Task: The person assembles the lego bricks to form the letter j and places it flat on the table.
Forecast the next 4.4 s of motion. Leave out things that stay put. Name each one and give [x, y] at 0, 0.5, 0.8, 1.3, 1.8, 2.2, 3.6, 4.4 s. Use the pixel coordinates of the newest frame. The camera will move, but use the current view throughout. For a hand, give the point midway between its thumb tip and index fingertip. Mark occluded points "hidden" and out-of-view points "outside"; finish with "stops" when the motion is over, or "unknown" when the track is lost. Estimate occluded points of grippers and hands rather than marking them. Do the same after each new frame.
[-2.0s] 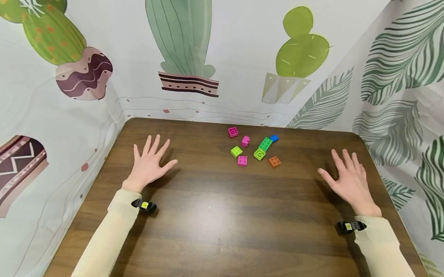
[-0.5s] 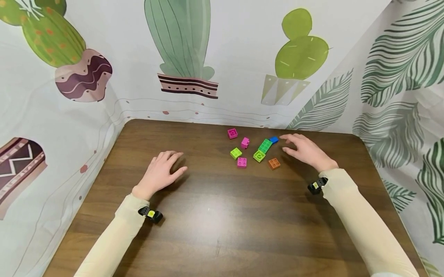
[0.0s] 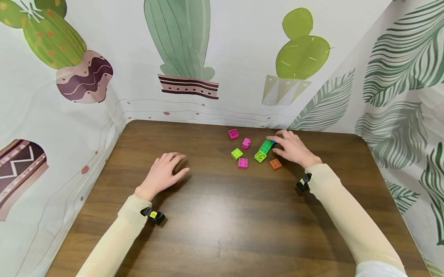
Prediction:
green rectangular lego brick: [266, 146] [267, 147] [267, 148] [271, 144] [272, 150] [265, 162] [235, 195] [234, 197]
left hand: [188, 164] [188, 163] [186, 161] [186, 163] [189, 166] [194, 169] [221, 186] [231, 197]
right hand: [272, 144] [270, 147] [271, 147] [276, 146] [277, 152] [271, 165] [240, 196] [238, 199]

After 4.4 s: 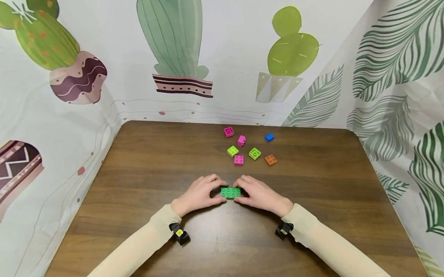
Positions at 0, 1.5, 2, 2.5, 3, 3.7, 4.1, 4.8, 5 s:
green rectangular lego brick: [231, 193] [230, 193] [231, 193] [231, 193] [231, 193] [233, 183] [234, 181] [229, 182] [228, 182]
orange square lego brick: [271, 159] [271, 159] [271, 160] [271, 160] [269, 162] [259, 172] [253, 176] [240, 180] [239, 180]
left hand: [228, 193] [228, 195] [228, 195] [228, 194] [228, 195] [230, 183] [230, 181] [227, 183] [226, 183]
right hand: [235, 195] [271, 165] [271, 159] [272, 159] [271, 164] [261, 173] [254, 177] [242, 182] [240, 181]

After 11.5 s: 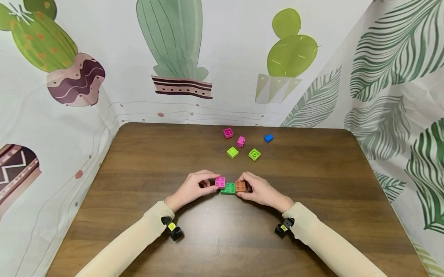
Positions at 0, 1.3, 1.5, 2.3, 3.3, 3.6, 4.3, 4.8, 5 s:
left hand: [220, 184] [221, 188] [222, 188] [225, 187] [230, 189] [234, 188] stops
right hand: [239, 190] [239, 190] [239, 191] [238, 190] [239, 188] [239, 189] [238, 189] [246, 183] [250, 175]

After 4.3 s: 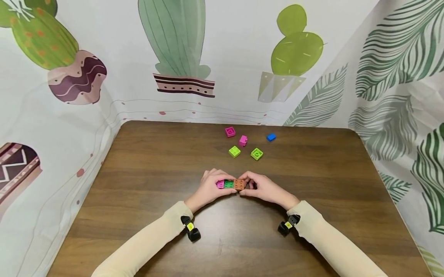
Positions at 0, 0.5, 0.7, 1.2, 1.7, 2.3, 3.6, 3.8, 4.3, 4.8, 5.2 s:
green rectangular lego brick: [229, 185] [229, 185] [229, 184] [229, 185] [229, 185] [228, 184] [227, 174] stops
orange square lego brick: [239, 184] [238, 185] [239, 184] [239, 185] [238, 185] [237, 184] [237, 174] stops
pink square lego brick: [220, 184] [220, 185] [220, 184] [220, 185] [219, 185] [219, 184] [219, 174] stops
lime green square lego brick: [257, 154] [257, 154] [257, 154] [257, 154] [256, 153] [255, 156] [247, 163] [245, 165] [241, 167] [239, 170] [238, 170]
left hand: [237, 187] [236, 186] [236, 186] [236, 186] [236, 186] [235, 186] [235, 176] stops
right hand: [240, 188] [248, 183] [252, 175] [258, 154] [255, 152] [255, 156] [248, 164] [246, 165] [241, 168] [240, 171] [240, 171]

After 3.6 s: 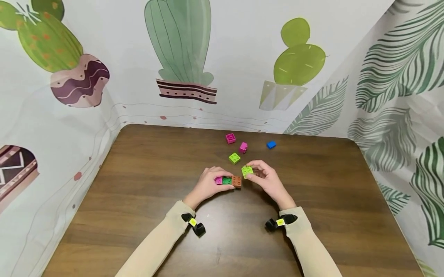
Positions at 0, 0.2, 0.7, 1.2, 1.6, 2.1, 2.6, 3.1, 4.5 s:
lime green square lego brick: [247, 171] [245, 172] [241, 175] [239, 178] stops
right hand: [248, 171] [246, 172] [241, 175] [239, 178] stops

